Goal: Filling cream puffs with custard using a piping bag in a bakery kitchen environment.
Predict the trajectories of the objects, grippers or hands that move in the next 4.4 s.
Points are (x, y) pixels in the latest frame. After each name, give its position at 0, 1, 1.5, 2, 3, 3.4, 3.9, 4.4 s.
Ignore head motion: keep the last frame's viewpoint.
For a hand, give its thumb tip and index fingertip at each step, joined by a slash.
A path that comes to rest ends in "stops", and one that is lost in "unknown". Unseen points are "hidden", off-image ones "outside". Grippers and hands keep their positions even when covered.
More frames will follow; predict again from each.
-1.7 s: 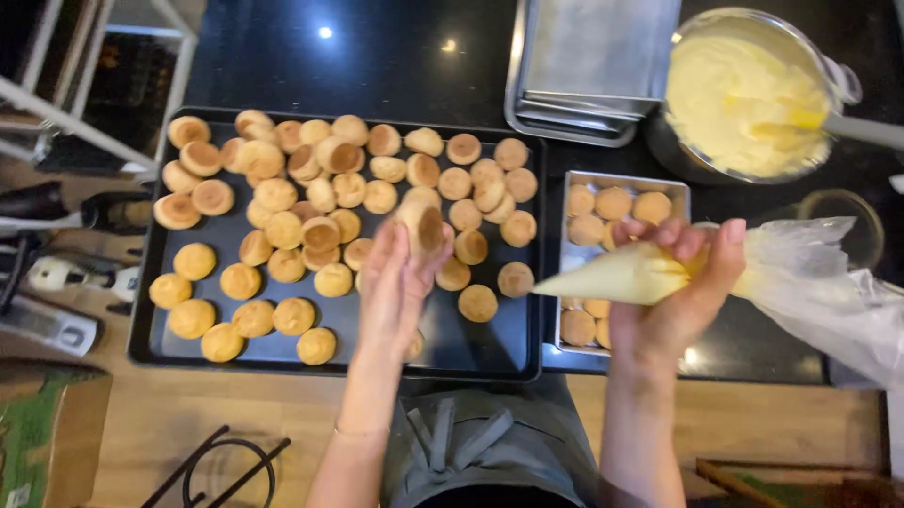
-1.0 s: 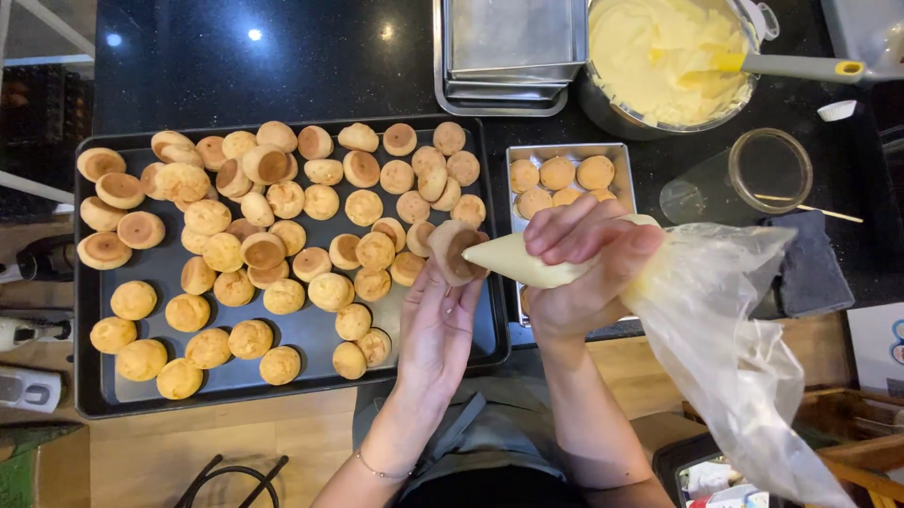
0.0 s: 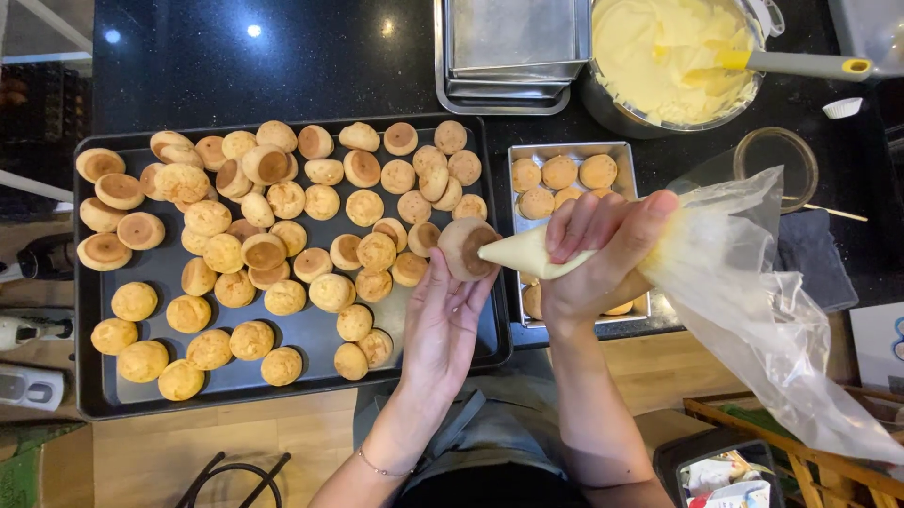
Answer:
piping bag of custard: (643, 243) (669, 241) (877, 196) outside outside outside outside outside
round golden cream puff: (468, 248) (526, 228) (547, 169) (637, 123) (574, 216) (551, 250) stops
round golden cream puff: (535, 202) (535, 202) (535, 202) (535, 202) (535, 202) (530, 211) (524, 222) (514, 224)
left hand: (429, 258)/(466, 241) (487, 205)/(520, 196) (508, 169)/(548, 151) (639, 139)/(615, 107) (534, 259)/(524, 248) (524, 225)/(525, 207) (527, 234)/(514, 213) (517, 259)/(499, 238)
right hand: (669, 208)/(603, 249) (665, 218)/(616, 235) (875, 167)/(824, 170) outside outside outside outside outside

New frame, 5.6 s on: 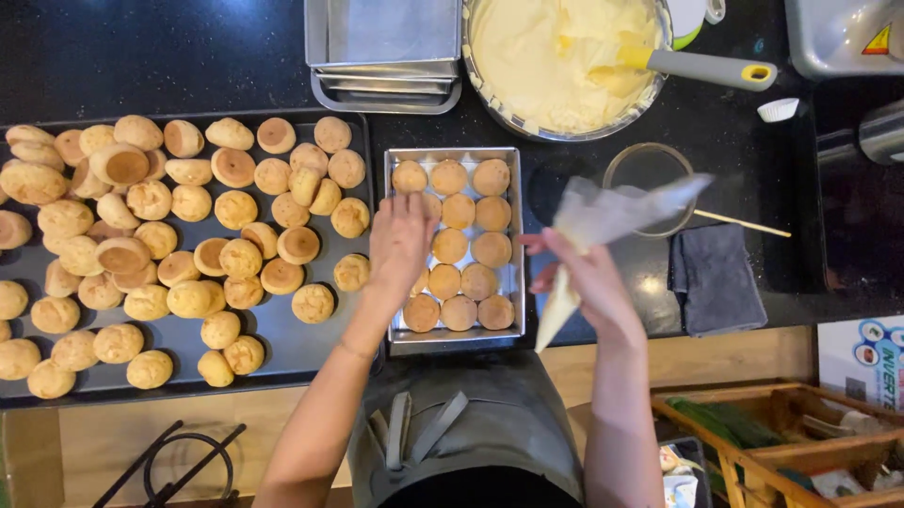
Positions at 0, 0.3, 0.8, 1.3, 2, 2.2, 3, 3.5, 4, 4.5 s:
piping bag of custard: (579, 240) (571, 222) (567, 213) (576, 218) (573, 213) (571, 212) (580, 213) (585, 218) (547, 215) (482, 195)
round golden cream puff: (427, 210) (428, 207) (427, 205) (427, 203) (429, 208) (430, 208) (425, 206) (423, 205) (428, 207) (435, 193)
left hand: (430, 219)/(418, 201) (437, 223)/(423, 197) (456, 173)/(451, 165) (417, 182)/(415, 165) (436, 215)/(419, 185) (435, 217)/(420, 186) (473, 220)/(450, 190) (404, 160)/(400, 153) (428, 206)/(421, 192) (445, 207)/(416, 178)
right hand: (554, 229)/(541, 248) (539, 221)/(526, 238) (537, 214)/(522, 227) (548, 217)/(534, 229) (544, 211)/(532, 221) (544, 211)/(532, 218) (550, 213)/(537, 222) (557, 216)/(544, 223) (523, 215)/(513, 225) (470, 202)/(470, 208)

